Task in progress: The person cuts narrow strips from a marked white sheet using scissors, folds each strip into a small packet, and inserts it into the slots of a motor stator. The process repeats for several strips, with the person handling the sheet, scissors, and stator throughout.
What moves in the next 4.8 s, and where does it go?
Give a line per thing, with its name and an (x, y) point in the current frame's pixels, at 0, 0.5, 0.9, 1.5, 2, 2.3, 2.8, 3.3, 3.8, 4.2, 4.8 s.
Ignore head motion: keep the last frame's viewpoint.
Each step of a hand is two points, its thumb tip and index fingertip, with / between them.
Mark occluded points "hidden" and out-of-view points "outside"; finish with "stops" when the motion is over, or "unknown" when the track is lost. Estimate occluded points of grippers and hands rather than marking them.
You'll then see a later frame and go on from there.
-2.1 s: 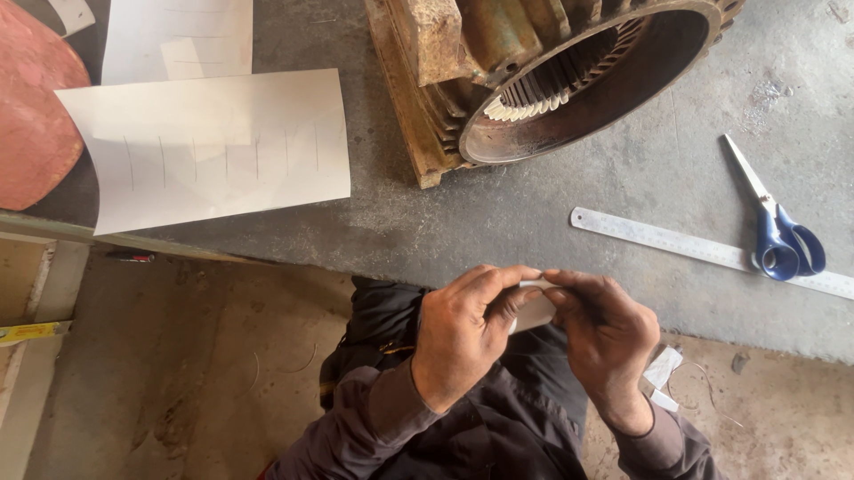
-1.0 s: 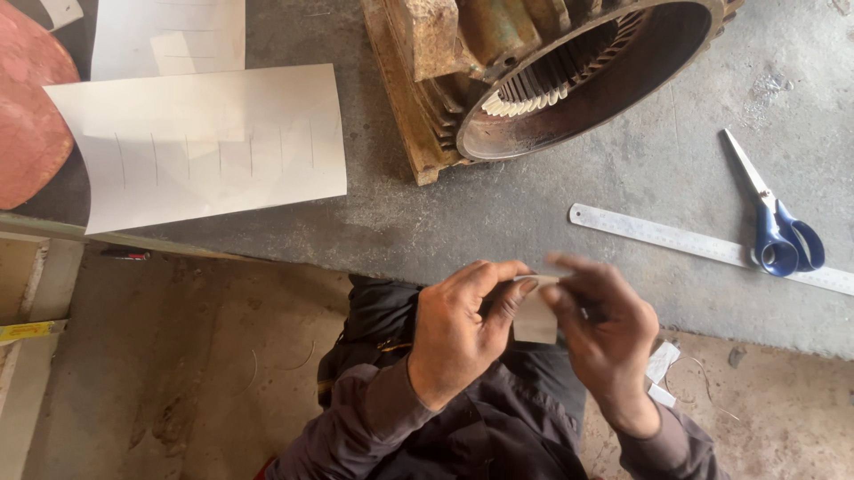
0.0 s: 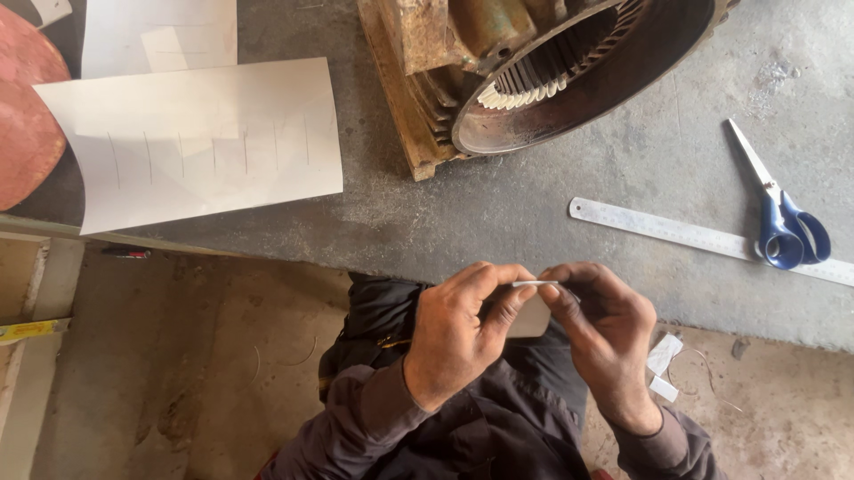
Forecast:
narrow white paper strip: (531, 315) (530, 310) (526, 309) (482, 275) (561, 278) (545, 329) (519, 302) (521, 313) (516, 309) (523, 311) (522, 315)
left hand: (531, 291)/(526, 279) (529, 295)/(527, 287) (518, 290)/(525, 285) (462, 257)/(469, 246) (405, 272)/(437, 243) (494, 286)/(504, 250) (519, 284)/(520, 260) (526, 288)/(524, 268) (521, 292)/(520, 270) stops
right hand: (551, 292)/(549, 280) (552, 298)/(554, 285) (554, 294)/(545, 289) (499, 357)/(499, 321) (631, 283)/(631, 275) (579, 295)/(580, 262) (540, 297)/(541, 267) (544, 292)/(546, 274) (542, 303)/(544, 279) (543, 298)/(550, 278) (544, 291)/(551, 277)

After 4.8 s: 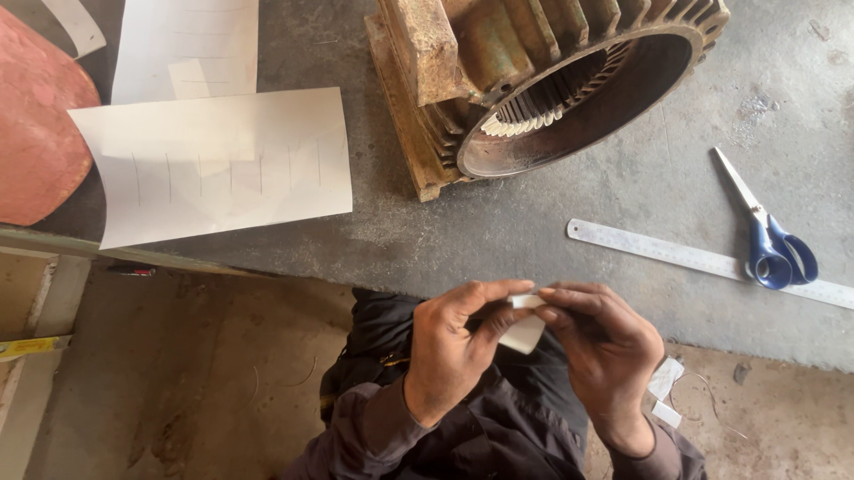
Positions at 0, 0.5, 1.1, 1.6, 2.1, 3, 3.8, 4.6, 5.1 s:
narrow white paper strip: (523, 329) (523, 318) (517, 334) (516, 331) (518, 329) (517, 324) (518, 326) (519, 318) (506, 333)
left hand: (523, 313)/(523, 287) (516, 310)/(517, 292) (513, 304)/(514, 286) (514, 308)/(515, 285) (516, 306)/(513, 285) (514, 301)/(509, 286) (511, 306)/(510, 290) (510, 299)/(508, 293) (523, 320)/(516, 295)
right hand: (544, 306)/(550, 293) (556, 310)/(545, 311) (536, 305)/(542, 292) (536, 305)/(544, 287) (535, 302)/(541, 287) (537, 310)/(539, 286) (537, 302)/(541, 288) (543, 314)/(541, 290) (542, 310)/(530, 299)

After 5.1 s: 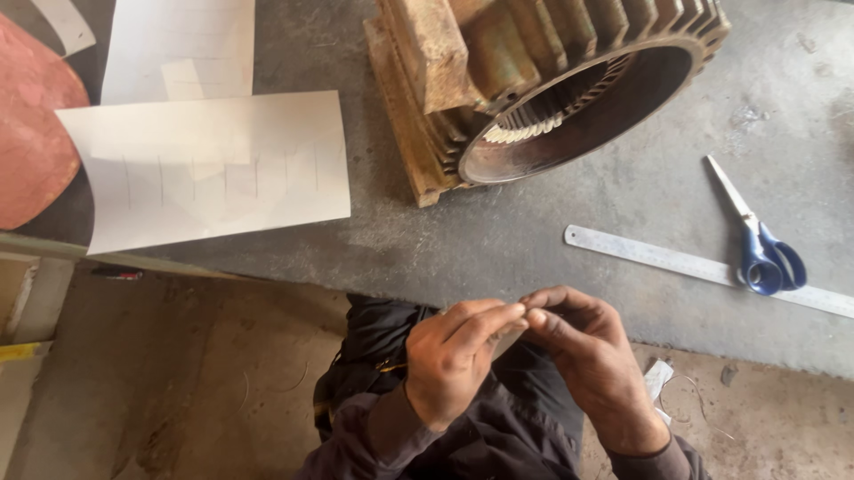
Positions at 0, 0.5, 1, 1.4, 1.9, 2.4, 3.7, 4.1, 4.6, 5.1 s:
narrow white paper strip: (507, 340) (501, 342) (508, 322) (512, 339) (519, 338) (524, 333) (525, 329) (530, 323) (516, 348) (523, 311)
left hand: (525, 328)/(518, 303) (512, 325)/(514, 316) (518, 324)/(509, 305) (510, 320)/(508, 303) (521, 313)/(520, 302) (521, 310)/(519, 299) (525, 308)/(521, 300) (526, 311)/(522, 304) (518, 310)/(525, 305) (516, 303)/(520, 299)
right hand: (542, 317)/(530, 305) (527, 330)/(521, 317) (521, 325)/(521, 315) (522, 320)/(524, 310) (538, 315)/(542, 301) (539, 309)/(543, 296) (541, 307)/(542, 297) (550, 310)/(546, 302) (551, 311)/(546, 309) (547, 323)/(545, 305)

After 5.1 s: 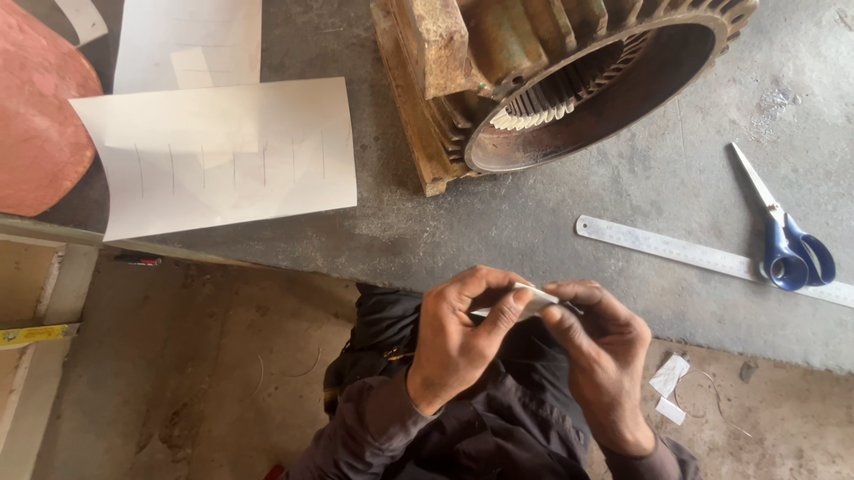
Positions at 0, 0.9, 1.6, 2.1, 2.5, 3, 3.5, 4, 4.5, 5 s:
narrow white paper strip: (528, 303) (457, 260) (462, 257) (460, 252) (459, 253) (461, 251) (463, 252) (463, 267) (459, 243) (461, 248)
steel ruler: (794, 280) (773, 276) (719, 264) (719, 271) (718, 268) (733, 276) (736, 281) (736, 281) (755, 293) (713, 285)
left hand: (521, 295)/(525, 291) (550, 321)/(517, 261) (542, 330)/(523, 263) (534, 323)/(514, 258) (503, 298)/(506, 258) (504, 295)/(507, 256) (527, 325)/(511, 264) (468, 281)/(460, 247) (545, 333)/(522, 265) (548, 332)/(528, 266)
right hand: (553, 316)/(552, 297) (579, 220)/(579, 207) (539, 234)/(535, 227) (533, 241)/(529, 229) (538, 255)/(532, 243) (546, 276)/(545, 264) (532, 263)/(541, 249) (501, 293)/(517, 274) (567, 248)/(579, 226) (536, 248)/(533, 239)

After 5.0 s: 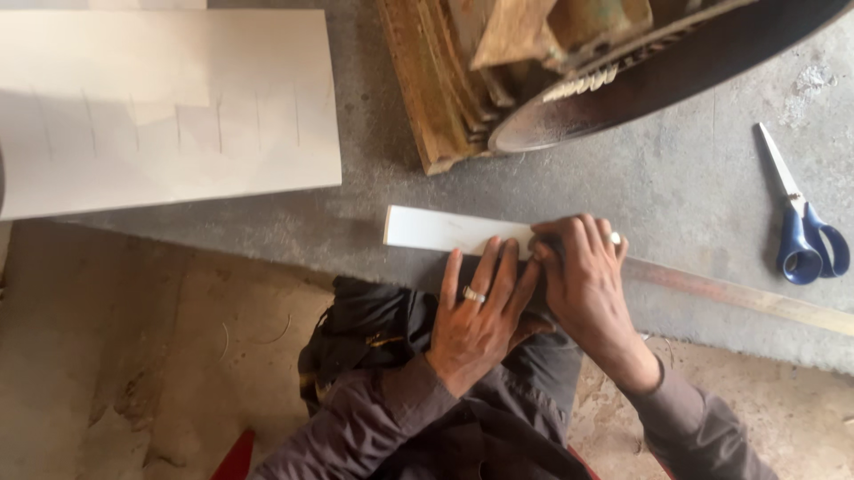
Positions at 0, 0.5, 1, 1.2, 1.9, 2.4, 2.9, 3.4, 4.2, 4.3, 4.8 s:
narrow white paper strip: (460, 233) (464, 237) (465, 233) (463, 235) (471, 244) (485, 310) (473, 404) (407, 267) (458, 233) (457, 229) (458, 237)
steel ruler: (750, 299) (761, 257) (756, 273) (755, 269) (758, 282) (758, 282) (758, 282) (785, 287) (756, 287) (744, 280) (745, 260)
left hand: (553, 331)/(536, 258) (551, 322)/(536, 259) (537, 322)/(511, 242) (533, 326)/(512, 238) (498, 288)/(469, 240) (454, 296)/(447, 267) (524, 355)/(522, 332) (519, 257)/(498, 249) (562, 329)/(522, 249) (563, 339)/(524, 251) (552, 338)/(520, 257)
right hand: (547, 238)/(544, 228) (547, 213)/(549, 199) (544, 218)/(542, 202) (545, 228)/(544, 209) (527, 240)/(541, 221) (540, 310)/(554, 281) (531, 319)/(544, 319) (600, 221)/(618, 197) (548, 236)/(549, 217) (544, 241)/(543, 224) (545, 242)/(539, 225)

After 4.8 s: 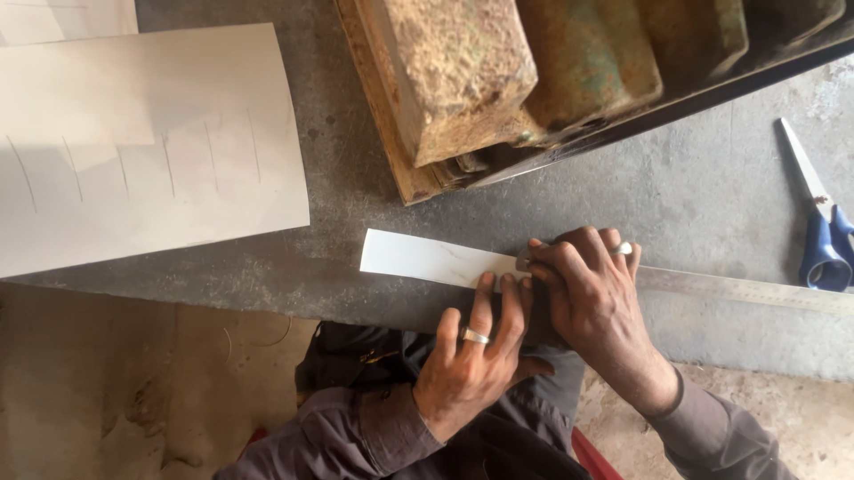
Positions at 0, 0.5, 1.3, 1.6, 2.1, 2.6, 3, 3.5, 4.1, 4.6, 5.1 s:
narrow white paper strip: (447, 263) (448, 258) (448, 265) (448, 264) (449, 266) (455, 289) (589, 395) (551, 390) (602, 442) (586, 428) (550, 425)
steel ruler: (767, 292) (780, 302) (766, 296) (770, 295) (807, 291) (788, 284) stops
left hand: (552, 370)/(514, 286) (556, 361)/(519, 279) (526, 358)/(506, 269) (527, 358)/(506, 269) (527, 361)/(509, 273) (533, 333)/(512, 292) (574, 415)/(562, 387) (539, 400)/(534, 381) (551, 436)/(548, 386) (523, 442)/(519, 366) (530, 463)/(514, 397)
right hand: (542, 269)/(535, 251) (551, 241)/(553, 221) (544, 268)/(538, 250) (546, 276)/(541, 258) (601, 228)/(602, 199) (556, 276)/(545, 265) (631, 381)/(612, 358) (583, 373)/(568, 352) (609, 458)/(627, 454) (512, 464)/(535, 432) (523, 464)/(534, 439)

